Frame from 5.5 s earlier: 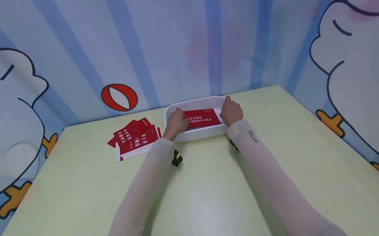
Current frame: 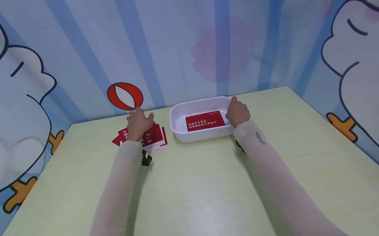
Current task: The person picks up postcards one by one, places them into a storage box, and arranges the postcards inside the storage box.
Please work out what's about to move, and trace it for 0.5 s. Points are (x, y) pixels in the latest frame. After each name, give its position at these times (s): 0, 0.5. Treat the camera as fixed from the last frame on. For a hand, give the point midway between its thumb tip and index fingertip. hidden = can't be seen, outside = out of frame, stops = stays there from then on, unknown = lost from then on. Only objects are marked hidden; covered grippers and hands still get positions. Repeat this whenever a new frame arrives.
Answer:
left hand: (151, 115) (141, 121)

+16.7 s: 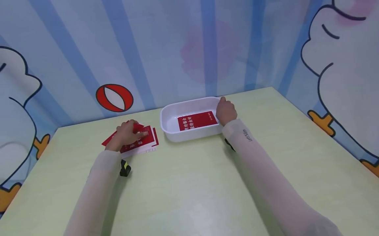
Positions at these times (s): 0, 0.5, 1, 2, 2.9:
red postcard with bold white slogan: (137, 140) (137, 138) (137, 138) (137, 135) (138, 129)
left hand: (145, 130) (142, 133) (143, 133) (142, 127) (137, 119)

